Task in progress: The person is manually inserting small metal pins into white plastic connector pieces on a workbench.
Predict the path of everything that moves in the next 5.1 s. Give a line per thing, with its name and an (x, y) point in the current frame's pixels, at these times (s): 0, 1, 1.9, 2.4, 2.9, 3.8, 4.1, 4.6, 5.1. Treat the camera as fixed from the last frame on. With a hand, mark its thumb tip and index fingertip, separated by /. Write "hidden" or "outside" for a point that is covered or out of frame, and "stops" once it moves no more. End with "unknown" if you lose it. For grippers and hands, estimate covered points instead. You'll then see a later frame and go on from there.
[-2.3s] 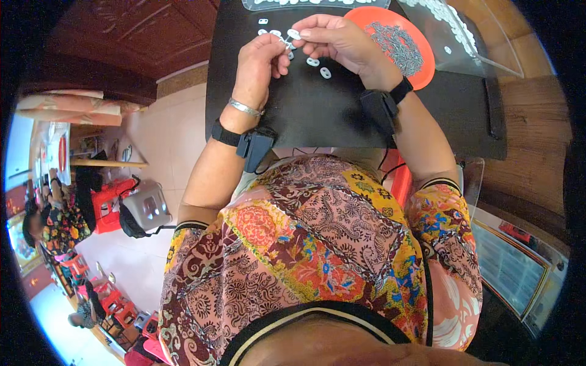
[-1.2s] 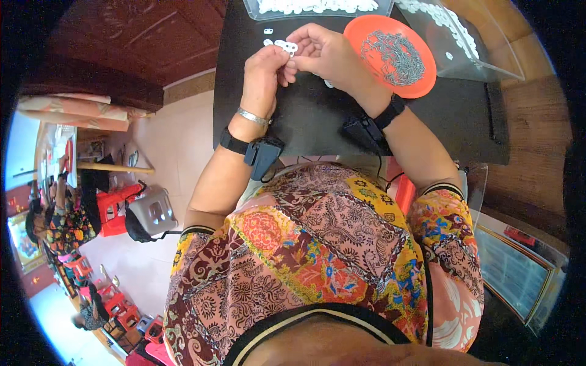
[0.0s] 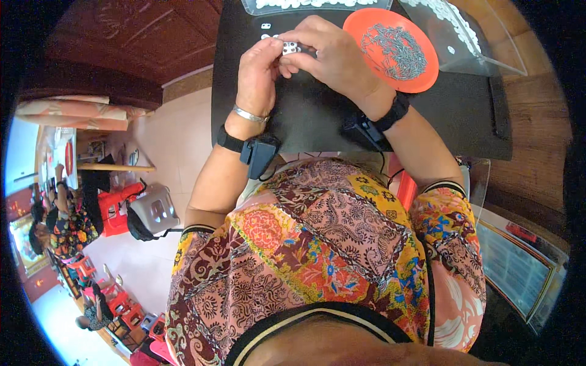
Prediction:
left hand: (277, 41)/(289, 51) (277, 44)/(289, 53) (267, 38)/(280, 47) (260, 36)/(273, 46) (257, 34)/(270, 43) (261, 33)/(274, 41) (233, 33)/(243, 34) (230, 34)/(239, 27) (258, 33)/(265, 35)
right hand: (292, 53)/(285, 38) (288, 53)/(285, 43) (391, 30)/(388, 21) (375, 45)/(376, 44) (389, 36)/(391, 33) (313, 25)/(312, 19) (325, 40)/(324, 37) (272, 24)/(269, 19) (278, 42)/(279, 38)

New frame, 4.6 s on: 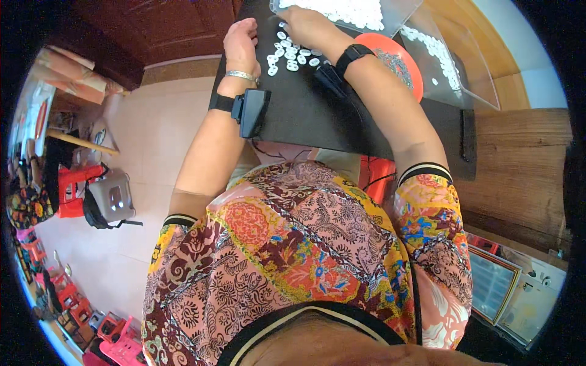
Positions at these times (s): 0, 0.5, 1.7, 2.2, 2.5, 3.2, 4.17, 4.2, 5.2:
white plastic connector piece: hidden hidden (304, 41) (294, 35) (293, 36) (299, 41) (312, 45) stops
left hand: (247, 22)/(255, 19) (271, 28)/(277, 32) (302, 42)/(302, 50) (287, 32)/(290, 41) (287, 33)/(289, 40) (294, 37)/(295, 47) (310, 47)/(308, 55) (310, 47)/(308, 55) (303, 46)/(304, 55)
right hand: (285, 24)/(282, 19) (284, 42)/(285, 39) (307, 45)/(306, 46) (392, 56)/(392, 54) (377, 66)/(382, 68) (391, 40)/(388, 48) (320, 42)/(314, 44) (320, 42)/(314, 44) (313, 44)/(308, 45)

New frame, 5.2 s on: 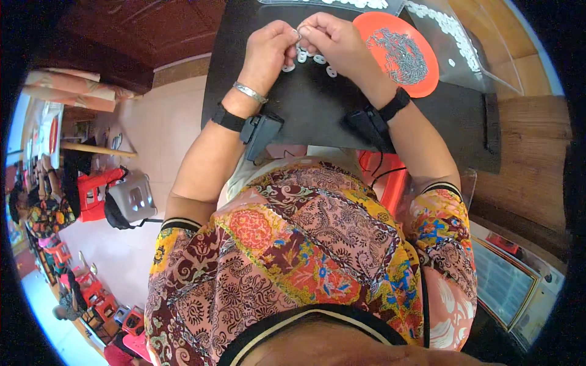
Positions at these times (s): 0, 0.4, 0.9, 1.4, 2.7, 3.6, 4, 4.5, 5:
white plastic connector piece: (299, 33) (256, 15) (263, 17) (283, 26) (298, 35) (299, 37) stops
small metal pin: (299, 32) (255, 10) (263, 14) (284, 21) (300, 30) (303, 34) hidden hidden hidden
white oval connector piece: hidden hidden (292, 48) (305, 28) (307, 24) (302, 28) (300, 30) stops
left hand: (295, 34)/(297, 43) (247, 16)/(257, 20) (254, 16)/(263, 26) (275, 24)/(281, 31) (296, 35)/(298, 43) (299, 39)/(300, 47) (298, 38)/(299, 46) (290, 32)/(297, 44) (287, 30)/(298, 41)
right hand: (304, 30)/(300, 31) (300, 50)/(298, 46) (298, 51)/(297, 45) (310, 27)/(302, 22) (315, 27)/(307, 20) unknown

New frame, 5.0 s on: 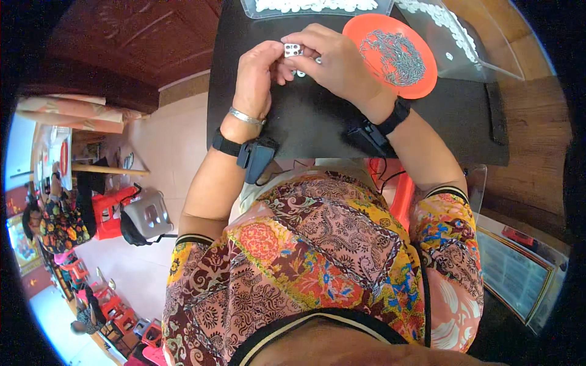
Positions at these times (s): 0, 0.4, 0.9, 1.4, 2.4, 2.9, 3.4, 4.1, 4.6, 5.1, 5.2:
white plastic connector piece: (292, 53) (292, 57) (295, 55) (317, 17) hidden hidden hidden hidden hidden hidden hidden
white oval connector piece: (292, 47) (292, 51) (296, 51) (317, 13) hidden hidden hidden hidden hidden hidden hidden
left hand: (278, 45)/(290, 54) (282, 47)/(295, 58) (284, 48)/(298, 58) (264, 40)/(279, 47) (248, 38)/(259, 42) (249, 39)/(259, 42) (272, 44)/(285, 51) (265, 36)/(271, 43) stops
right hand: (294, 58)/(289, 40) (296, 61)/(288, 44) (297, 58)/(290, 46) (321, 26)/(316, 11) (310, 43)/(304, 37) (290, 68)/(293, 64) (284, 47)/(288, 43) (362, 24)/(359, 19) (388, 46)/(383, 40) (368, 49)/(366, 46) (366, 49)/(367, 47)

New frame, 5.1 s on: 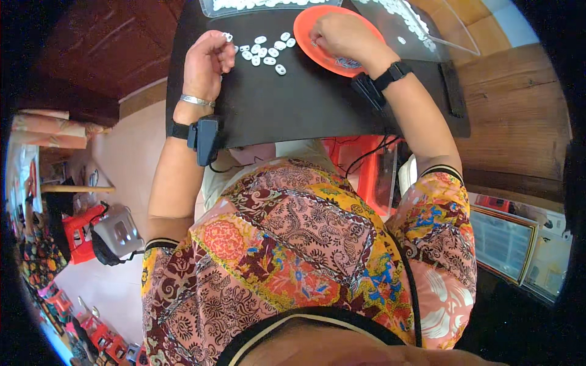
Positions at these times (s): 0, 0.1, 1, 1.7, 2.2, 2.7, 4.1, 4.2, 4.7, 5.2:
white plastic connector piece: (228, 37) (229, 37) (231, 37) (232, 38) (232, 39) (231, 38) (237, 34) stops
small metal pin: hidden hidden hidden hidden hidden hidden (233, 29) (233, 30) (243, 27) (249, 26)
left hand: (220, 36)/(225, 41) (221, 36)/(225, 41) (224, 37)/(228, 41) (226, 37)/(229, 42) (225, 38)/(229, 42) (225, 38)/(228, 41) (230, 33)/(238, 40) (231, 33)/(237, 40) (238, 33)/(243, 39) (238, 39)/(244, 44)
right hand: (321, 38)/(319, 36) (319, 39)/(320, 37) (322, 41)/(321, 41) (333, 27)/(336, 25) (325, 39)/(329, 40) (321, 41)/(324, 40) (240, 27)/(239, 27) (237, 29)/(236, 28) (250, 22)/(248, 20) (254, 23)/(256, 21)

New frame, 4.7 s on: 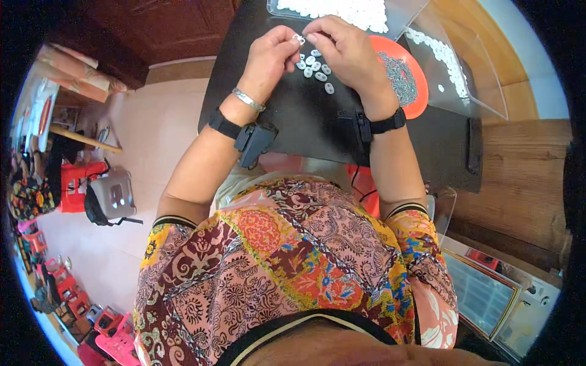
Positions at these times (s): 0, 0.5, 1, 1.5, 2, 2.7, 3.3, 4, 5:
white plastic connector piece: (299, 39) (300, 43) (301, 47) (302, 51) (300, 49) (300, 48) (272, 30) (254, 23) (275, 34)
small metal pin: (305, 37) (310, 37) (304, 43) (304, 48) (305, 45) (302, 45) (272, 24) (252, 18) (275, 28)
white oval connector piece: hidden hidden hidden hidden hidden hidden (300, 56) (288, 57) (285, 45)
left hand: (298, 40)/(301, 48) (297, 46)/(300, 52) (299, 49)/(301, 58) (299, 53)/(299, 63) (298, 50)/(300, 59) (299, 51)/(300, 61) (272, 32)/(278, 37) (246, 25)/(259, 29) (270, 35)/(279, 42)
right hand: (313, 34)/(312, 31) (317, 36)/(318, 35) (309, 40)/(312, 40) (305, 44)/(310, 43) (310, 37)/(308, 38) (307, 39)/(309, 42) (311, 34)/(310, 31) (293, 63)/(293, 55) (291, 48)/(292, 44)

